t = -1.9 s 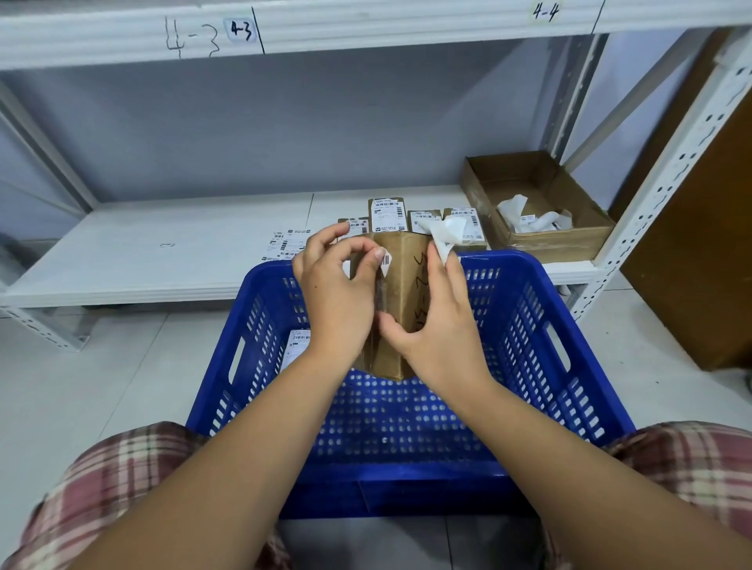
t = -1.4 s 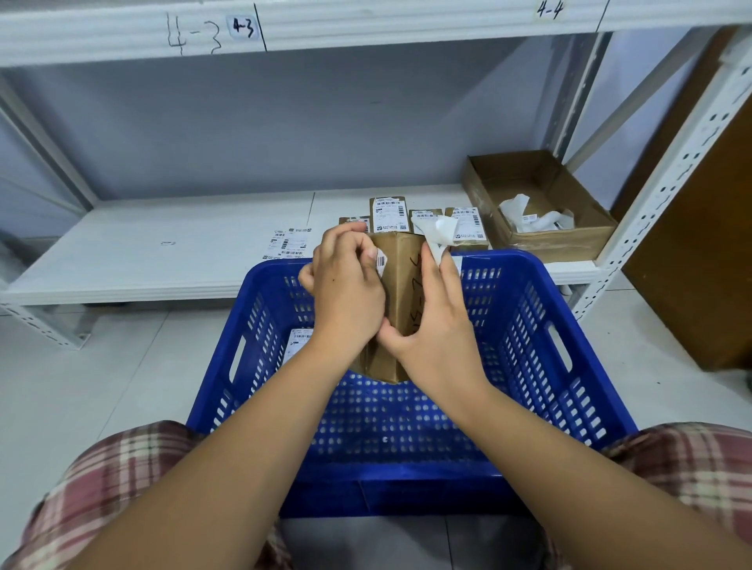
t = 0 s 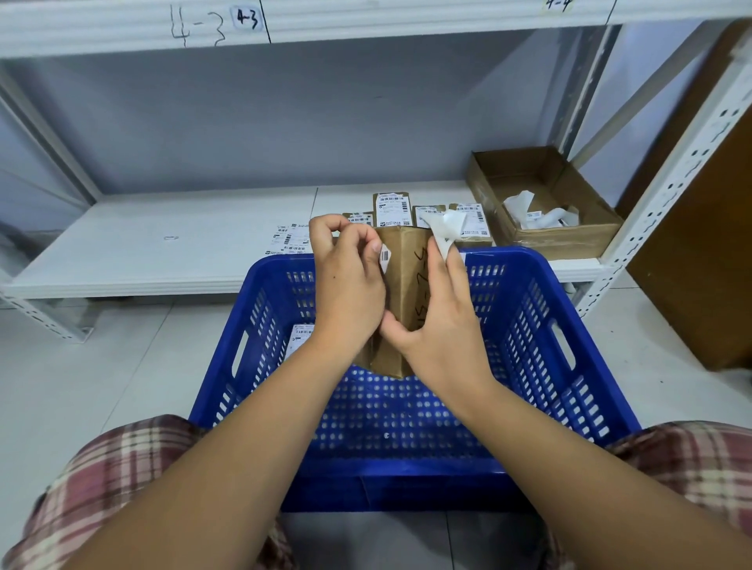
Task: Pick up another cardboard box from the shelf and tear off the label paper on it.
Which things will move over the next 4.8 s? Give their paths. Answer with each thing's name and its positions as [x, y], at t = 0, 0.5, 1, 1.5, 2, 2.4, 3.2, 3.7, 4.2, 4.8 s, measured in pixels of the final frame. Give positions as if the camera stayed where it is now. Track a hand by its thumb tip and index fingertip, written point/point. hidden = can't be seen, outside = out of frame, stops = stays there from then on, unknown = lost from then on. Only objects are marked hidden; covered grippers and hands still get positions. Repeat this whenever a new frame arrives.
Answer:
taped brown cardboard box: [399, 300] [400, 298] [406, 293] [408, 295] [410, 280] [388, 297] [370, 368] [370, 361] [372, 347] [400, 277]
crumpled torn white label: [444, 228] [453, 229] [461, 227] [460, 234] [477, 228] [461, 245] [392, 267] [408, 247] [409, 251] [467, 271]
left hand: [368, 240]/[377, 246] [367, 241]/[375, 244] [389, 241]/[379, 217] [383, 246]/[385, 236] [377, 232]/[372, 211] [324, 232]/[331, 228] [381, 254]/[385, 253] [390, 248]/[408, 238] [341, 238]/[352, 238] [398, 271]/[380, 258]
right hand: [376, 308]/[430, 231] [377, 298]/[437, 228] [384, 291]/[446, 225] [384, 291]/[442, 233] [405, 268]/[458, 220] [389, 285]/[447, 236] [353, 359]/[367, 279] [357, 345]/[394, 249] [360, 334]/[405, 247] [469, 262]/[458, 270]

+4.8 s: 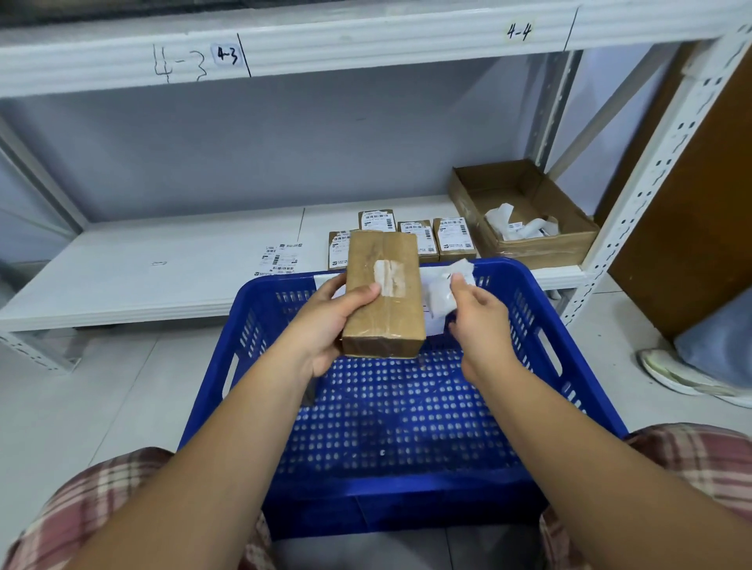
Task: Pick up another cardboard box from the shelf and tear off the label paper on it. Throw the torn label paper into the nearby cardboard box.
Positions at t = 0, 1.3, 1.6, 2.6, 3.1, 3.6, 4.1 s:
taped brown cardboard box: [383, 294] [423, 296] [420, 303] [396, 273] [381, 210] [378, 216] [372, 213]
crumpled torn white label: [449, 286] [531, 211] [521, 223] [513, 227] stops
left hand: [380, 289]/[364, 276] [420, 294]/[408, 290] [417, 301]/[407, 298] [394, 269]/[375, 275] [365, 207]/[364, 208] [375, 228]/[366, 217] [341, 229]/[345, 225]
right hand: [449, 276]/[441, 285] [525, 229]/[524, 222] [501, 231]/[512, 239] [442, 219]/[438, 224] [383, 218]/[398, 200] [388, 213]/[398, 204] [363, 218]/[378, 205]

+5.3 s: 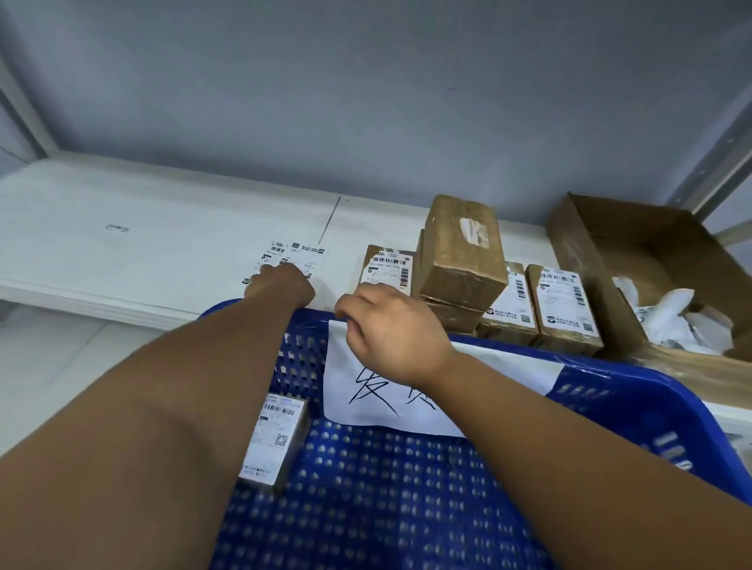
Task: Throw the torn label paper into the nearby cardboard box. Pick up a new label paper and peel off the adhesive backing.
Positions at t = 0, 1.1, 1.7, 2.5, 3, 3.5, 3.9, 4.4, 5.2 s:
new printed shipping label: [289, 263] [357, 264] [623, 495] outside outside outside outside outside outside
left hand: [301, 290]/[284, 280] [314, 206]/[328, 240] [590, 447]/[553, 357] outside outside unknown
right hand: [357, 327]/[347, 318] [408, 249]/[384, 283] [722, 491]/[660, 447] outside outside outside outside outside unknown

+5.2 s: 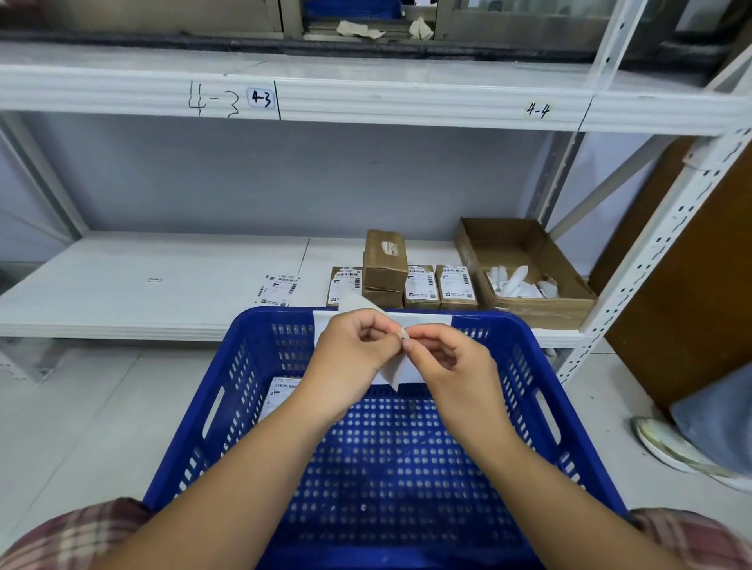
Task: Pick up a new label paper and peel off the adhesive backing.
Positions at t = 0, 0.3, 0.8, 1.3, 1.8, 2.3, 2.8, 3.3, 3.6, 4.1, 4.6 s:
new printed shipping label: [382, 335] [390, 340] [422, 326] [458, 299] [492, 269] [381, 320] [368, 304] [364, 285] [389, 284] [422, 287] [416, 295]
translucent label backing sheet: hidden hidden [369, 322] [312, 305] [428, 429] [425, 393] [409, 386] [433, 350] [493, 320] [512, 286] [496, 280]
left hand: [399, 336]/[408, 336] [405, 339]/[411, 342] [341, 328]/[341, 327] [285, 328]/[295, 312] [426, 365]/[415, 387] [406, 343]/[403, 350] [374, 321]/[378, 329] [362, 308]/[372, 304] [390, 307]/[393, 305] [411, 312]/[415, 304] [407, 316]/[412, 311]
right hand: [403, 338]/[397, 331] [418, 335]/[407, 340] [455, 329]/[441, 330] [517, 309]/[506, 311] [483, 309]/[472, 309] [417, 342]/[413, 337] [389, 359]/[424, 322] [450, 353]/[448, 352] [507, 315]/[508, 315] [520, 291]/[520, 291] [492, 288]/[495, 277]

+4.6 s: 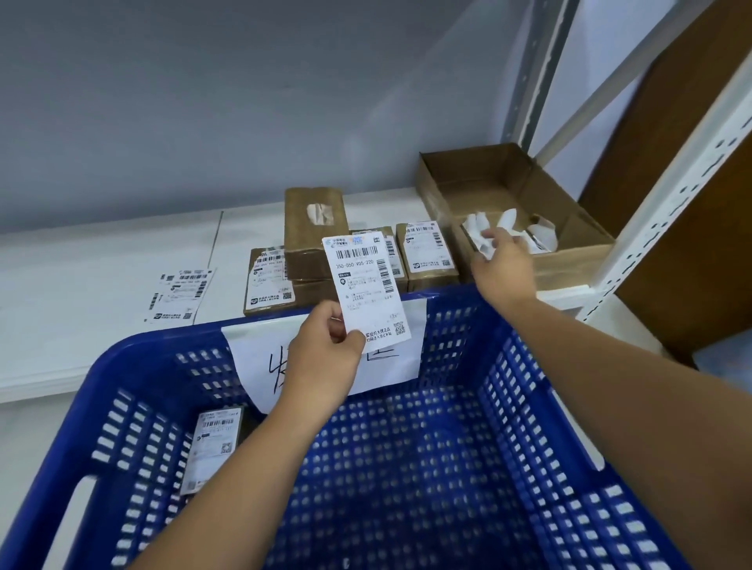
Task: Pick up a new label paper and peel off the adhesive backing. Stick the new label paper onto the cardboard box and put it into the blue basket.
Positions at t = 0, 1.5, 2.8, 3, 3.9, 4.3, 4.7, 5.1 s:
taped brown cardboard box: [315, 232] [317, 231] [138, 367] outside outside outside outside outside
new printed shipping label: [367, 290] [381, 235] [310, 219] [340, 309] [324, 451] [323, 471] [330, 468] [329, 464]
translucent label backing sheet: [484, 240] [505, 247] stops
left hand: [356, 327]/[363, 319] [318, 214]/[307, 248] [172, 336]/[48, 218] [225, 490]/[65, 326] [160, 472]/[51, 318] unknown
right hand: [478, 252]/[481, 234] [397, 249]/[394, 243] [345, 254]/[313, 255] [395, 352]/[348, 337] [376, 435]/[325, 432] [362, 454]/[311, 457] [365, 451]/[321, 465] [362, 447]/[325, 467]

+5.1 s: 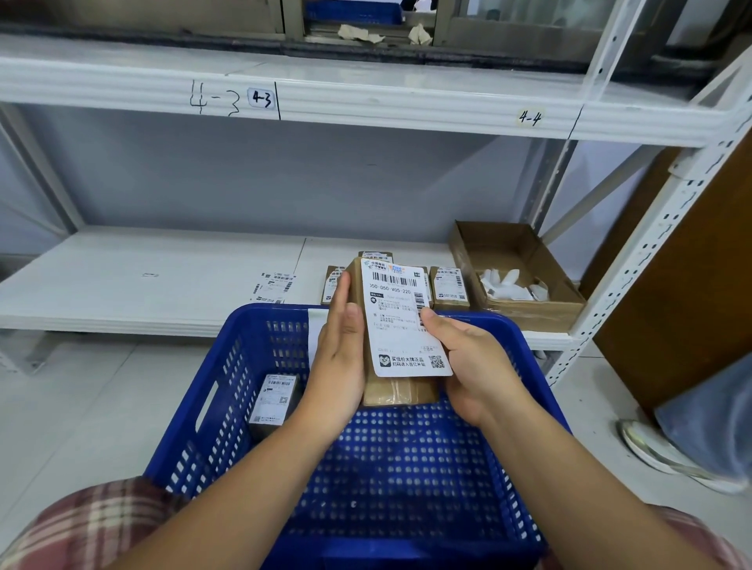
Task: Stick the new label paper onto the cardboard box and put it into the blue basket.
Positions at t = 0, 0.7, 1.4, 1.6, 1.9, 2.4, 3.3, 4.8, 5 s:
taped brown cardboard box: [394, 334] [395, 335] [399, 333] [399, 333] [400, 334] [401, 337] [389, 325] [424, 350] [424, 351]
new printed shipping label: [404, 319] [404, 319] [407, 318] [407, 318] [407, 320] [408, 324] [397, 314] [426, 343] [425, 344]
left hand: [356, 302]/[351, 264] [357, 301]/[353, 263] [375, 309]/[357, 267] [378, 308]/[356, 266] [376, 310]/[359, 269] [372, 314]/[359, 270] [366, 304]/[353, 254] [431, 351]/[394, 277] [432, 350]/[393, 277]
right hand: [417, 313]/[402, 321] [415, 314]/[403, 323] [417, 313]/[405, 319] [418, 313]/[406, 320] [420, 313]/[407, 319] [419, 317]/[408, 321] [421, 310]/[428, 298] [453, 279]/[450, 282] [453, 279]/[450, 285]

